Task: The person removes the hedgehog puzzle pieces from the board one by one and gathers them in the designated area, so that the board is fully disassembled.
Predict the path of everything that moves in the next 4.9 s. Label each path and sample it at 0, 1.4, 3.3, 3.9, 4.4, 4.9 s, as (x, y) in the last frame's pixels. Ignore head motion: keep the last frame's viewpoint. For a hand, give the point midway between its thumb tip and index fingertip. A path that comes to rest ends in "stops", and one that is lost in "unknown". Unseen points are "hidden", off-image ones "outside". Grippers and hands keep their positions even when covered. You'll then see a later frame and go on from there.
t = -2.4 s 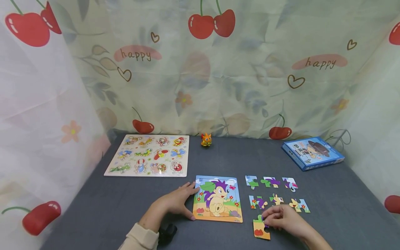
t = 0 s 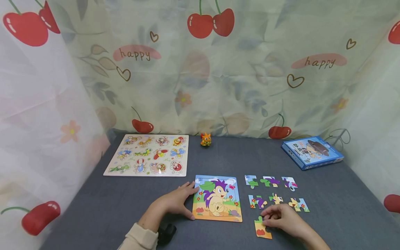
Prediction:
right hand: (259, 215) (225, 199) (221, 202) stops

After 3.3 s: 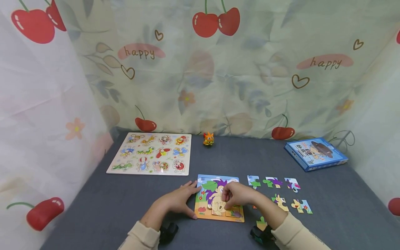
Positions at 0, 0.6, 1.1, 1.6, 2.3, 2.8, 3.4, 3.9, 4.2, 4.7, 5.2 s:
yellow hedgehog belly puzzle piece: (218, 208) (218, 208) (218, 208) (218, 208) (229, 210) (238, 214) (255, 219) (268, 223) (276, 224) (287, 229) (290, 233)
right hand: (223, 202) (224, 202) (224, 202) (223, 202) (233, 203) (242, 205) (257, 210) (269, 213) (278, 214) (289, 218) (291, 222)

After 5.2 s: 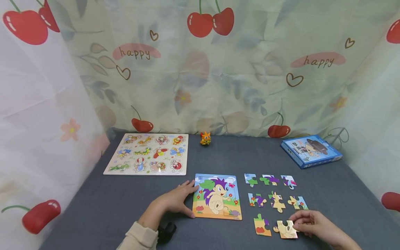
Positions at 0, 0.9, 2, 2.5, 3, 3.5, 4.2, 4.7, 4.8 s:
right hand: (288, 218) (286, 220) (278, 208) (258, 198) (242, 193) (230, 196) (228, 201) (229, 203) (229, 204)

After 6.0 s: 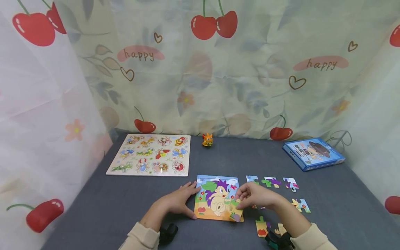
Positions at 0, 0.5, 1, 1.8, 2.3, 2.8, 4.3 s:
puzzle corner piece with purple stone: (235, 212) (247, 210) (268, 212) (304, 221) (314, 229) (313, 233) hidden
right hand: (235, 202) (246, 199) (265, 200) (297, 208) (307, 215) (306, 219) unknown

